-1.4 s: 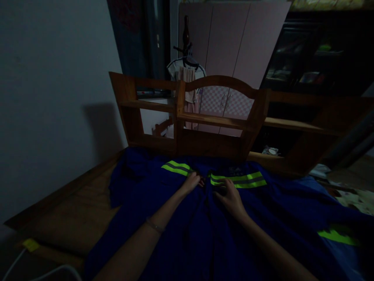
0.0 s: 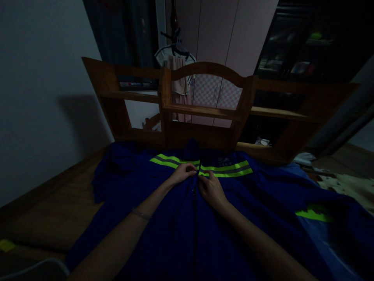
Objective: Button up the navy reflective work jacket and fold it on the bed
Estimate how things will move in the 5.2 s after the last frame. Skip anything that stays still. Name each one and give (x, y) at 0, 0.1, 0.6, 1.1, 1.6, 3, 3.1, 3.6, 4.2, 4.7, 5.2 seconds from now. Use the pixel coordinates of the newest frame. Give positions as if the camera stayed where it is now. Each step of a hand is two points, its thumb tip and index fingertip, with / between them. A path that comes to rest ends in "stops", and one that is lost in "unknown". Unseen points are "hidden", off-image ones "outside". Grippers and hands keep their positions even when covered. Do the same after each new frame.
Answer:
right hand: (202, 182)/(198, 177) (202, 182)/(198, 179) (202, 183)/(198, 181) (203, 180)/(198, 175) (201, 172)/(199, 171) (202, 172)/(202, 173) (203, 172)/(203, 174) (205, 172)/(206, 177) (204, 175)/(204, 178) (204, 173)/(205, 177) (205, 170)/(206, 177)

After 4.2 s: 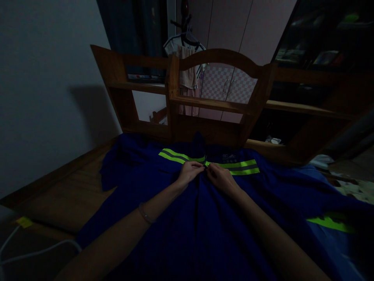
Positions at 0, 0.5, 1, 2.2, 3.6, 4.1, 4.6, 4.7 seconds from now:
left hand: (205, 168)/(204, 167) (206, 171)/(205, 168) (209, 171)/(209, 166) (206, 171)/(208, 167) (206, 171)/(208, 169) (206, 167)/(207, 166) (207, 167)/(204, 170) (208, 172)/(204, 176)
right hand: (209, 171)/(209, 174) (210, 169)/(211, 173) (211, 166)/(212, 173) (211, 169)/(210, 172) (211, 168)/(210, 170) (212, 165)/(211, 167) (214, 164)/(214, 163) (214, 163)/(213, 163)

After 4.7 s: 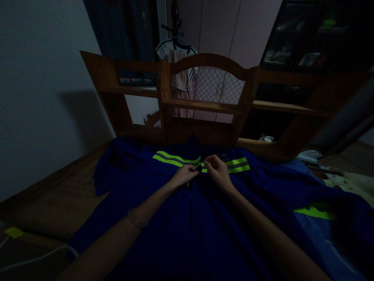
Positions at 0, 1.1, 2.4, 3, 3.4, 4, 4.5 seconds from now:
navy work jacket with reflective stripes: (195, 202) (198, 196) (203, 201) stops
left hand: (201, 171)/(198, 175) (192, 196)/(193, 191) (203, 189)/(202, 186) (202, 190)/(199, 187) stops
right hand: (206, 162)/(205, 162) (207, 184)/(204, 184) (208, 189)/(207, 187) (206, 195)/(204, 190) (206, 195)/(203, 193) (207, 193)/(206, 191) (205, 192)/(204, 188)

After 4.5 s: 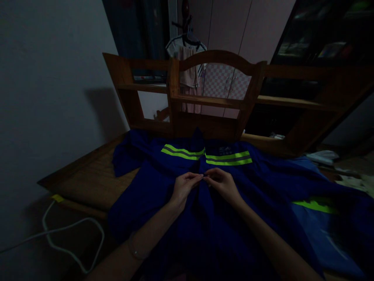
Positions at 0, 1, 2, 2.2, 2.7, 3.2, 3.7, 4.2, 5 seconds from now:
left hand: (203, 176)/(201, 177) (204, 179)/(202, 180) (206, 182)/(207, 179) (204, 181)/(207, 178) (206, 179)/(205, 176) (203, 179)/(201, 173) (194, 228)/(194, 208) (193, 223)/(193, 227) (201, 203)/(200, 204)
right hand: (207, 178)/(206, 175) (210, 178)/(208, 179) (210, 177)/(209, 180) (210, 177)/(209, 181) (210, 174)/(210, 178) (214, 170)/(211, 178) (231, 186)/(228, 184) (278, 220)/(272, 221) (278, 173)/(275, 162)

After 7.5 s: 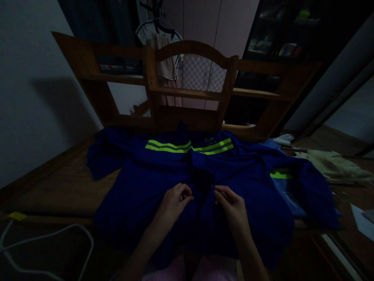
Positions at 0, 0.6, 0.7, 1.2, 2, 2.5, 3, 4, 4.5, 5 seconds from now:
right hand: (217, 192)/(214, 190) (204, 201)/(200, 195) (205, 201)/(200, 196) (203, 202)/(198, 196) (203, 195)/(202, 196) (203, 199)/(201, 200) (202, 198)/(201, 199) (205, 198)/(201, 198) (200, 195)/(199, 196) (204, 201)/(198, 202)

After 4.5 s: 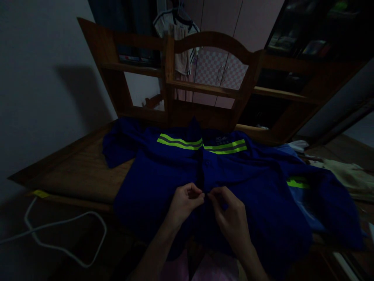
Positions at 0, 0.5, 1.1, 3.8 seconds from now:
left hand: (206, 195)/(200, 195) (207, 201)/(204, 190) (207, 198)/(205, 192) (149, 125)/(142, 124)
right hand: (213, 195)/(211, 196) (216, 201)/(210, 201) (213, 192)/(213, 198) (279, 144)/(279, 143)

